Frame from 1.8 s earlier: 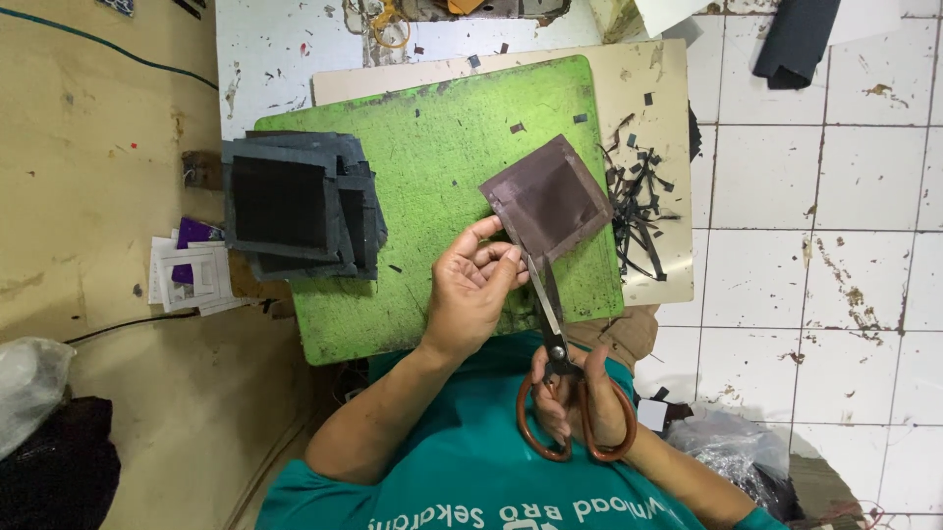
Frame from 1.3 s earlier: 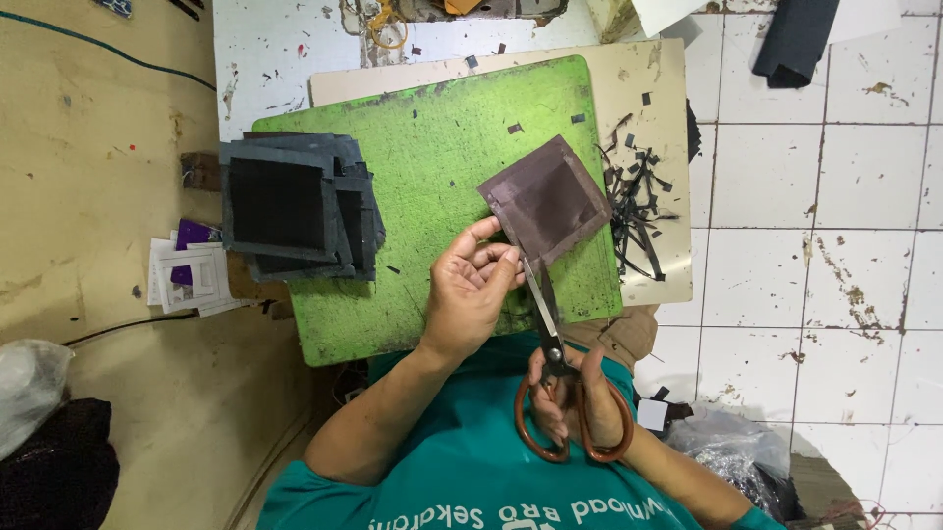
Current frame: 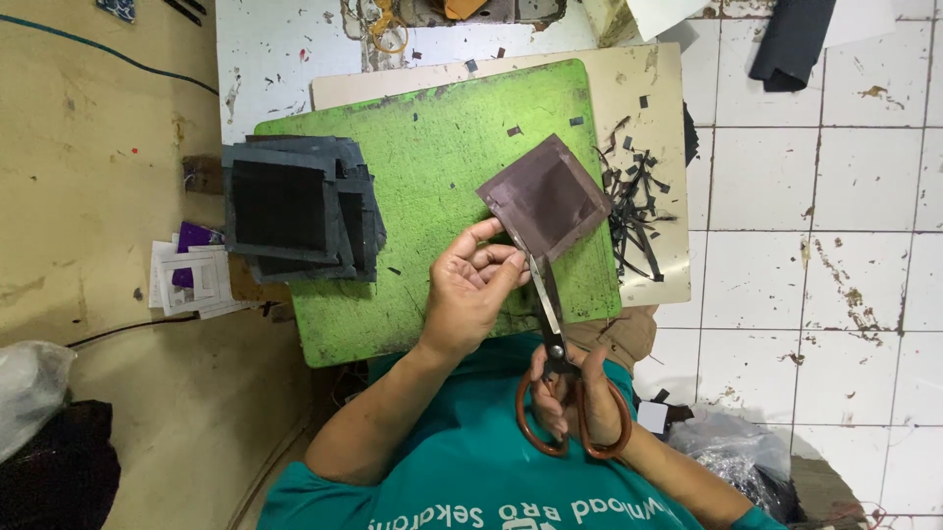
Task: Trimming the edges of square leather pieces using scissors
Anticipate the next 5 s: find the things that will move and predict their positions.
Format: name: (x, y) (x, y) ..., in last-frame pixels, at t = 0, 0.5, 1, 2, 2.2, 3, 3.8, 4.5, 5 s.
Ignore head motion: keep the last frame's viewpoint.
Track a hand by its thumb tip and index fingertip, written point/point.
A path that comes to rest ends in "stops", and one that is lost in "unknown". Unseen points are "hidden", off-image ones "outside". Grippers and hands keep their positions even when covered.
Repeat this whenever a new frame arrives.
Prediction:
brown square leather piece: (544, 199) (538, 199) (548, 190) (540, 191) (540, 192) (539, 208) (544, 216) (544, 218) (548, 223)
left hand: (522, 259)/(506, 221) (518, 255)/(513, 228) (539, 253)/(532, 231) (531, 248)/(524, 226) (531, 249)/(520, 232) (513, 261)/(510, 233) (511, 265)/(515, 238) (506, 252)/(512, 257) (506, 257)/(512, 266)
right hand: (602, 350)/(534, 378) (605, 357)/(536, 376) (609, 355)/(535, 368) (607, 355)/(539, 372) (607, 349)/(539, 370) (603, 346)/(537, 379) (592, 332)/(529, 358) (598, 341)/(534, 364) (591, 326)/(525, 355)

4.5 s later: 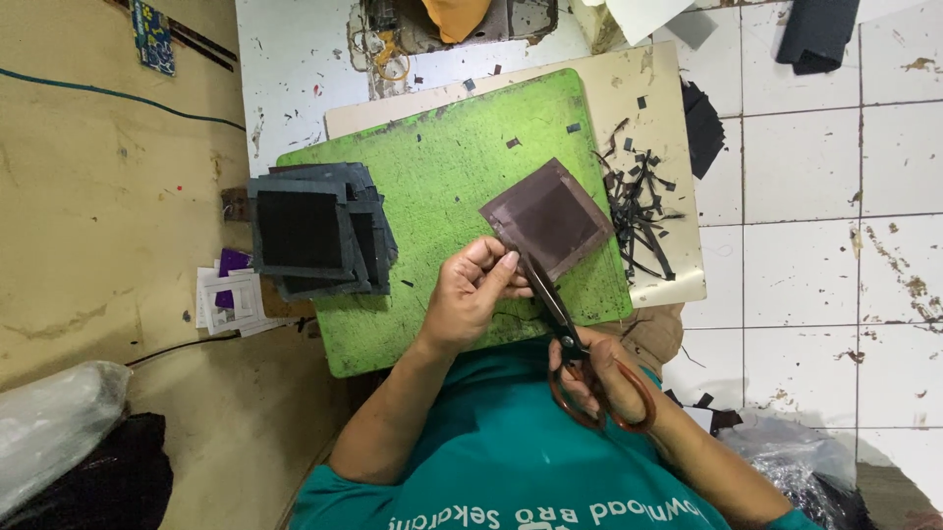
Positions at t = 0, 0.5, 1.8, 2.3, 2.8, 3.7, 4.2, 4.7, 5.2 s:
brown square leather piece: (547, 221) (551, 226) (558, 231) (560, 236) (561, 238) (566, 243) (565, 241) (565, 246) (566, 251)
left hand: (511, 257)/(518, 261) (511, 261)/(519, 269) (514, 257)/(522, 259) (515, 259)/(524, 262) (517, 260)/(527, 264) (519, 263)/(528, 270) (522, 265)/(533, 271) stops
right hand: (604, 339)/(546, 366) (598, 325)/(537, 357) (602, 327)/(552, 360) (595, 333)/(548, 363) (595, 336)/(556, 367) (618, 325)/(553, 352) (596, 328)/(561, 367) (599, 335)/(564, 369) (621, 333)/(560, 359)

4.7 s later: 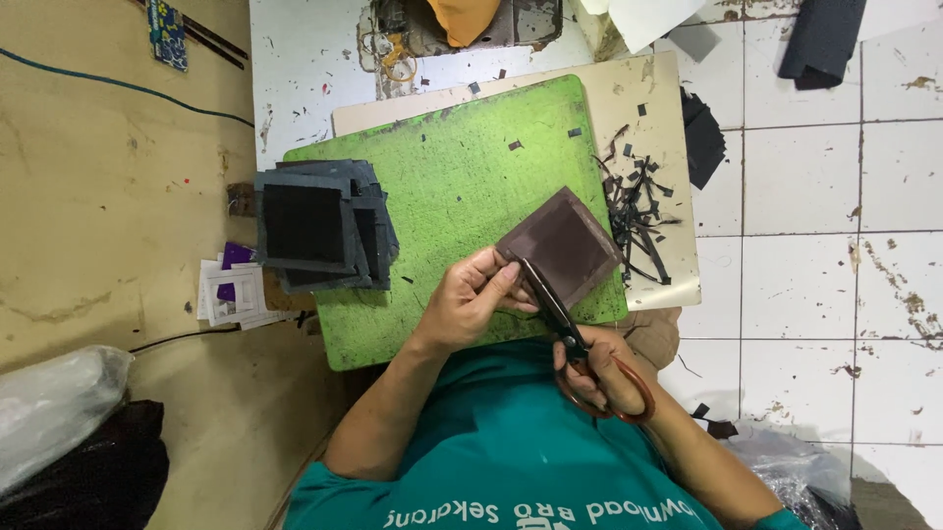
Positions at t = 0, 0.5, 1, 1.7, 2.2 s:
right hand: (591, 335)/(557, 369) (613, 335)/(553, 360) (599, 333)/(558, 364) (600, 343)/(553, 371) (621, 327)/(553, 368)

